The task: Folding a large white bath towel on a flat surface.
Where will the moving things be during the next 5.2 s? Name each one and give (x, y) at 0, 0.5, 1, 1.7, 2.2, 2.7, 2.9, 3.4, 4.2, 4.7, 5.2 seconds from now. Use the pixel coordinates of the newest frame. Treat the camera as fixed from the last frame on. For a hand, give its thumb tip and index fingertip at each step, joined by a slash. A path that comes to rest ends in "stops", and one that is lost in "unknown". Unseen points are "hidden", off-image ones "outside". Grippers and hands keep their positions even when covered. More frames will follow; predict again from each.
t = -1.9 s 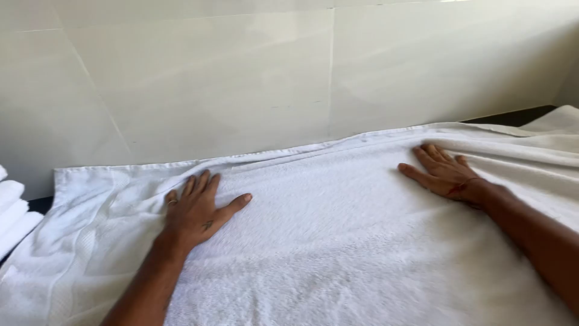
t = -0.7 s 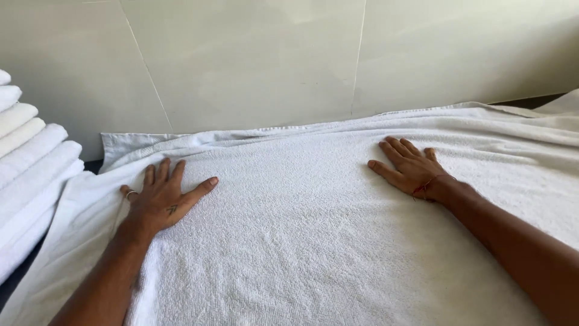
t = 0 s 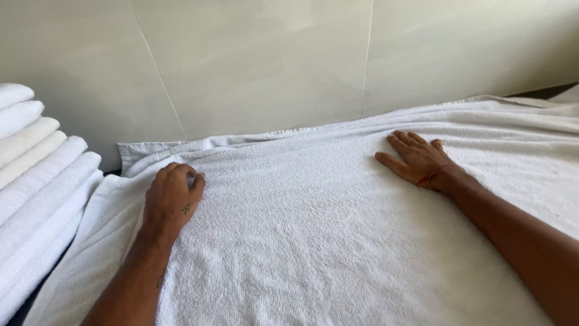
large white bath towel: (326, 222) (327, 223) (326, 222) (333, 223) (352, 220) (406, 217) (423, 216) (459, 213) (385, 200) (368, 200) (364, 203)
left hand: (202, 177)/(193, 180) (205, 174)/(192, 176) (205, 174)/(193, 177) (191, 210)/(163, 185) (186, 204)/(163, 191) (425, 175)/(415, 154) (528, 183)/(511, 150) (520, 149)/(491, 150) (537, 211)/(577, 154) (528, 234)/(564, 198) outside/(553, 211)
right hand: (379, 158)/(390, 136) (380, 159)/(391, 137) (380, 158)/(392, 135) (396, 165)/(403, 139) outside unknown

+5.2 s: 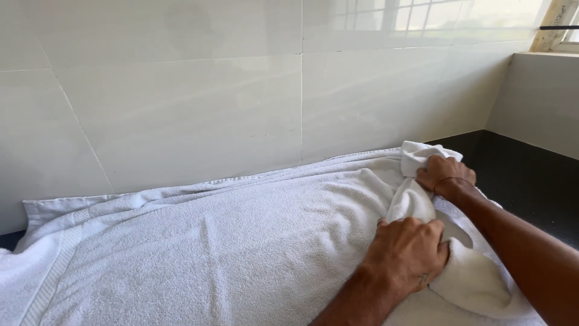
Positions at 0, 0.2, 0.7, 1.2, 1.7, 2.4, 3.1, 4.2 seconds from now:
large white bath towel: (289, 245) (289, 248) (282, 256) (285, 271) (297, 273) (288, 266) (279, 291) (296, 266)
left hand: (455, 245)/(433, 245) (451, 234)/(441, 233) (466, 313)/(453, 295) (334, 269)/(328, 252) (309, 190)/(256, 182) (195, 200)/(172, 157) (243, 260)/(215, 227) (252, 218)/(218, 216)
right hand: (418, 173)/(432, 173) (447, 137)/(445, 145) (384, 59)/(368, 63) (340, 200)/(349, 213) (408, 309)/(403, 270) outside (348, 261)/(341, 245) (366, 320)/(364, 310)

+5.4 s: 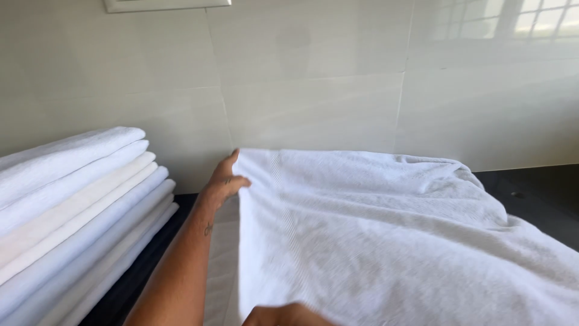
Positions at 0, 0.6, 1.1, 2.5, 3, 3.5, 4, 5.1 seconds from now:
large white bath towel: (371, 240) (352, 256) (344, 250) (352, 263) (354, 262) (350, 254) (351, 247) (349, 246)
left hand: (249, 184)/(233, 150) (216, 211)/(219, 173) (322, 297)/(297, 251) (272, 268)/(246, 230) (261, 273)/(244, 256) (245, 210)/(230, 199) (248, 198)/(222, 203) (235, 203)/(218, 206)
right hand: outside outside (374, 209)/(373, 194) (440, 225)/(472, 222) (502, 244)/(514, 248) (431, 197)/(439, 188) (459, 194)/(463, 193) (452, 193)/(457, 189)

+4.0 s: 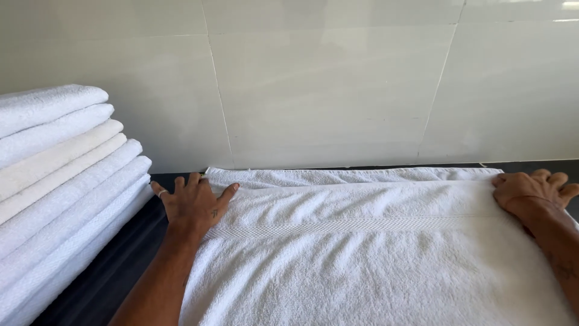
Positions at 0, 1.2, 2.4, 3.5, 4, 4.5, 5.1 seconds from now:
large white bath towel: (366, 249) (363, 246) (359, 245) (334, 246) (342, 230) (352, 237) (362, 236)
left hand: (237, 186)/(203, 189) (219, 192)/(197, 195) (228, 207)/(226, 186) (145, 175)/(144, 170) (173, 138)/(169, 139) (205, 169)/(200, 167) (206, 170)/(203, 164)
right hand: (502, 185)/(506, 184) (487, 182)/(492, 177) unknown

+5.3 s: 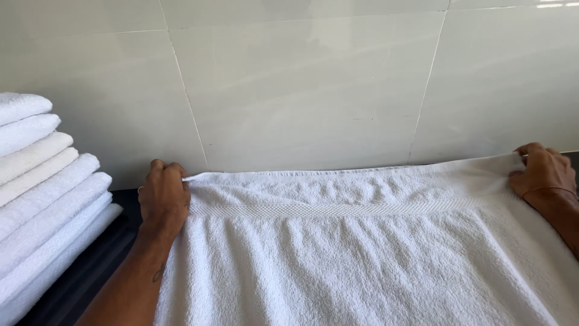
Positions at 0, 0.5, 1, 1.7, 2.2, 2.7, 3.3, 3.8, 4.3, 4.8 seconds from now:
large white bath towel: (362, 246) (353, 249) (354, 250) (354, 249) (356, 251) (357, 269) (356, 259) (352, 254) (360, 255) (356, 251)
left hand: (184, 183)/(181, 174) (262, 187)/(263, 178) (233, 197)/(240, 175) (247, 179)/(244, 176) (280, 191)/(268, 181) (268, 218)/(255, 200) (271, 199)/(264, 200) (264, 200)/(245, 197) (216, 192)/(219, 188) (344, 194)/(340, 183)
right hand: (514, 176)/(520, 154) (433, 180)/(423, 167) (445, 177)/(445, 172) (457, 170)/(458, 164) (442, 178)/(454, 167) (463, 191)/(465, 184) (465, 176)/(468, 177) (462, 182)/(468, 183) (468, 175)/(467, 173) (424, 187)/(427, 181)

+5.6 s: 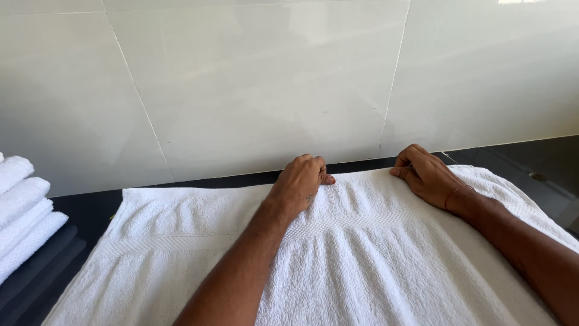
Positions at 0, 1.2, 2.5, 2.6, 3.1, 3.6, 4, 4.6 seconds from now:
large white bath towel: (321, 252) (327, 256) (309, 253) (308, 255) (318, 278) (325, 280) (318, 264) (332, 293)
left hand: (331, 180)/(321, 181) (296, 187)/(279, 185) (183, 188)/(174, 190) (180, 188)/(162, 189) (189, 223)/(158, 208) (165, 234)/(137, 202) (160, 230)/(134, 200) (197, 230)/(171, 206)
right hand: (395, 168)/(401, 170) (400, 166)/(410, 166) (407, 163)/(412, 162) (402, 165)/(412, 161) (429, 188)/(453, 175) (472, 177)/(472, 164) (455, 183)/(458, 160) (441, 190)/(452, 170)

